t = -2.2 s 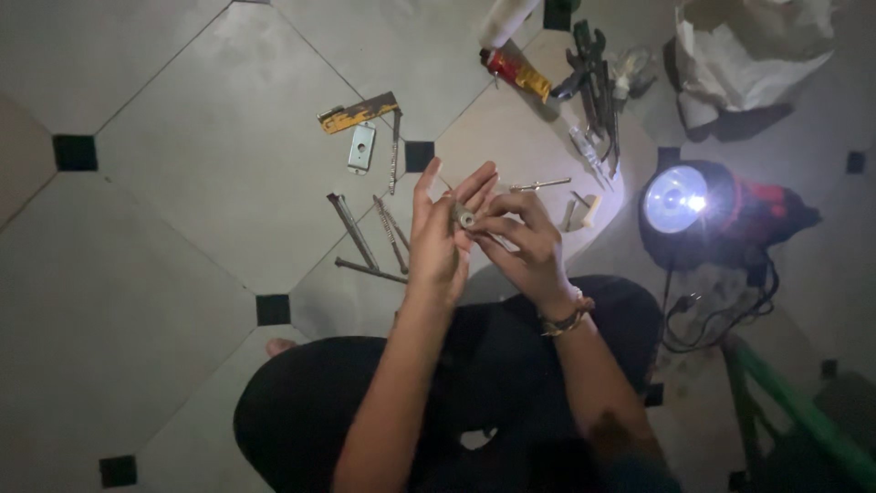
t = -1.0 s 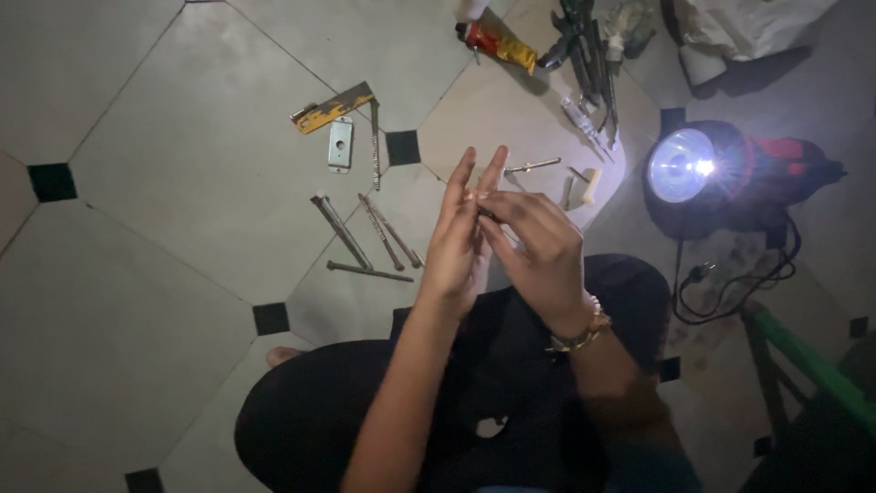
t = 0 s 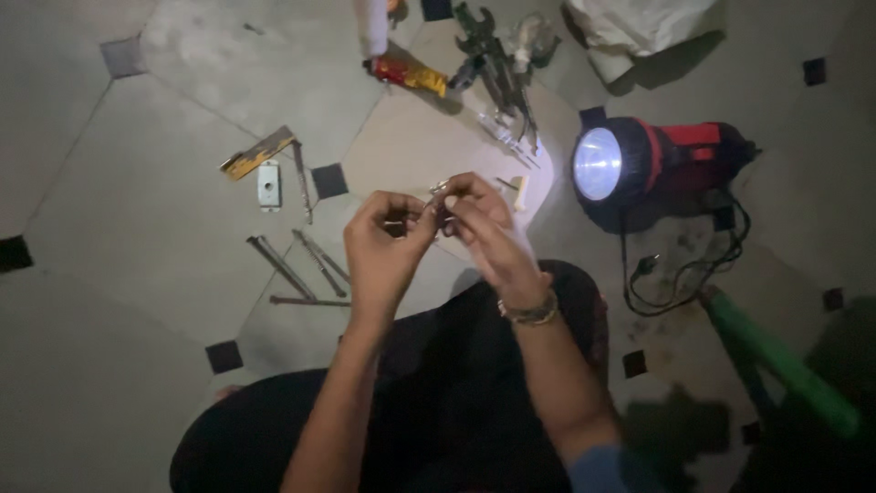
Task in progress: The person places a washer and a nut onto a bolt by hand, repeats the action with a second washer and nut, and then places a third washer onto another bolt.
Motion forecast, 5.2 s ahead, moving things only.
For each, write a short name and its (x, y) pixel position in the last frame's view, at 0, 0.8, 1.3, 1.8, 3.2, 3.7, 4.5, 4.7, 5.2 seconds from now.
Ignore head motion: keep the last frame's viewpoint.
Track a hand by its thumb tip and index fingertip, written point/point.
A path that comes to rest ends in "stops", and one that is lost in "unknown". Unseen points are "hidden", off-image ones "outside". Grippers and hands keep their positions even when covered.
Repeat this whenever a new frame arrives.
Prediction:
shiny steel bolt: (438, 188) (438, 188) (438, 188) (438, 188) (438, 188) (438, 188) (438, 188) (438, 188) (505, 181)
small metal washer: (441, 210) (449, 195) (458, 201) (466, 199) (465, 196) (505, 175) stops
left hand: (432, 208)/(422, 210) (449, 177)/(450, 180) (449, 176)/(453, 179) (403, 146)/(422, 164) (393, 142)/(425, 161) (383, 139)/(417, 160) (418, 186)/(418, 168) (498, 220)/(492, 194) (488, 202)/(490, 195)
right hand: (449, 201)/(447, 191) (467, 191)/(471, 160) (461, 189)/(464, 162) (468, 185)/(467, 159) (462, 186)/(458, 158) (517, 160)/(501, 131) (579, 156)/(560, 145) (612, 164)/(596, 141) (613, 156)/(607, 123)

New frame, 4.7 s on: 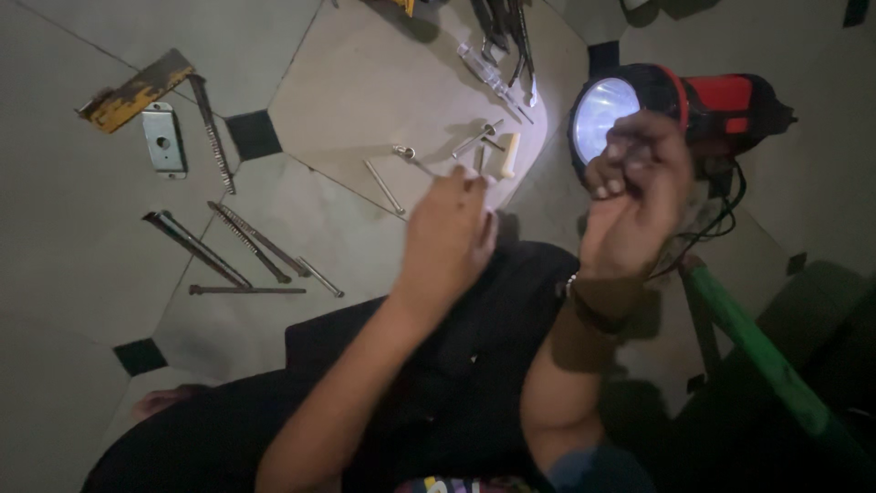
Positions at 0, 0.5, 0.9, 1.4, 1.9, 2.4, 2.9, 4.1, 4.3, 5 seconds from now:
shiny steel bolt: (475, 138) (493, 144) (488, 161) (478, 196) (424, 150) (401, 145) stops
small metal washer: (489, 130) (489, 130) (474, 151) (450, 186) (430, 147) (412, 148) (414, 150) (406, 150) stops
left hand: (485, 210)/(480, 179) (470, 172)/(473, 163) (529, 224)/(535, 207) (453, 206)/(456, 174) (383, 175)/(368, 129) (395, 162)/(384, 134) (391, 159)/(388, 150) (398, 162)/(391, 146) (399, 162)/(391, 147) (394, 164)/(388, 138)
right hand: (635, 160)/(619, 128) (635, 144)/(633, 98) (677, 164)/(649, 132) (484, 206)/(482, 179) (436, 161)/(426, 135) (422, 160)/(413, 137) (417, 160)/(411, 139) (432, 156)/(411, 140) (425, 159)/(409, 141) (418, 161)/(408, 135)

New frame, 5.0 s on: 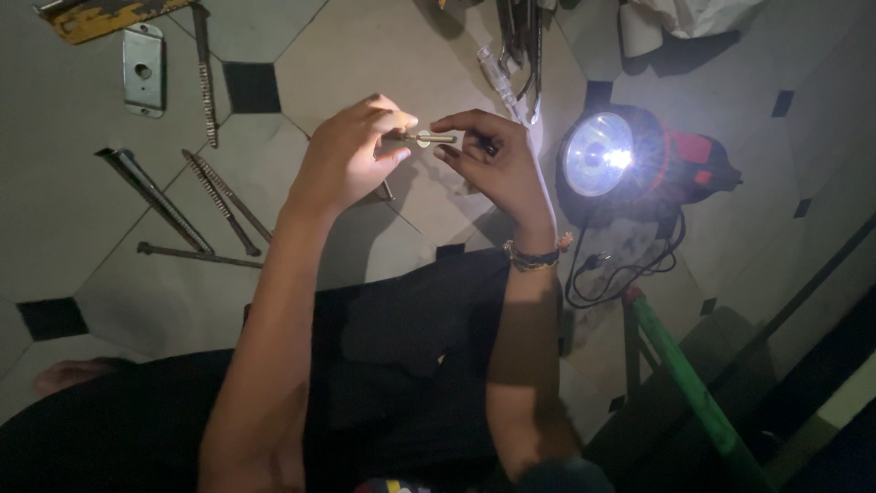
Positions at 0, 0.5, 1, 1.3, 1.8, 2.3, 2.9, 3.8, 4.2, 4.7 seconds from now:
shiny steel bolt: (430, 138) (418, 135) (418, 135) (418, 135) (418, 135) (418, 135) (418, 135) (418, 135) (418, 135) (438, 117)
small metal washer: (423, 138) (419, 136) (419, 136) (419, 136) (419, 136) (419, 136) (419, 136) (419, 136) (419, 136) (454, 113)
small metal washer: hidden hidden hidden (489, 196) (470, 159) (436, 143) (437, 144) (424, 121) (424, 121) (415, 123)
left hand: (408, 151)/(409, 124) (347, 120)/(365, 83) (466, 191)/(474, 155) (468, 192)/(486, 166) (460, 180)/(457, 153) (434, 162)/(427, 128) (434, 161)/(428, 127) (369, 145)/(367, 112) (366, 153)/(368, 121) (370, 138)/(372, 107)
right hand: (438, 154)/(434, 126) (511, 139)/(504, 92) (544, 158)/(536, 103) (507, 174)/(498, 118) (554, 146)/(529, 112) (572, 144)/(544, 118) (559, 144)/(532, 124) (609, 134)/(580, 117) (500, 104)/(495, 83) (485, 109)/(479, 100)

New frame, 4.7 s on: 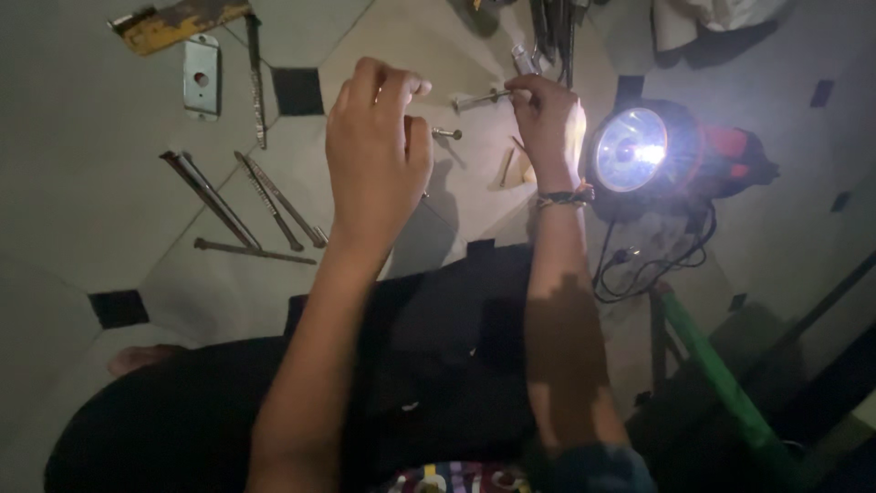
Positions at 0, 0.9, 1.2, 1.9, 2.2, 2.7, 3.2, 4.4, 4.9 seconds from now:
shiny steel bolt: (480, 100) (487, 116) (465, 125) (468, 125) (466, 130) (460, 120) (449, 103) stops
small metal washer: (456, 105) (468, 113) (454, 122) (457, 126) (457, 132) (455, 126) stops
small metal washer: hidden hidden hidden hidden hidden (581, 148) (564, 169) hidden (502, 135)
left hand: (414, 120)/(418, 88) (453, 146)/(448, 122) (452, 143)/(447, 131) (445, 141)/(443, 132) (444, 147)/(441, 121) (474, 157)/(477, 122) (549, 201)/(539, 157) (507, 210)/(521, 169) (346, 152)/(336, 103)
right hand: (519, 94)/(513, 85) (517, 133)/(521, 110) (498, 146)/(501, 122) (487, 160)/(490, 120) (491, 167)/(496, 116) (605, 148)/(588, 130) (594, 150)/(577, 123) (550, 208)/(543, 178) (500, 153)/(510, 111)

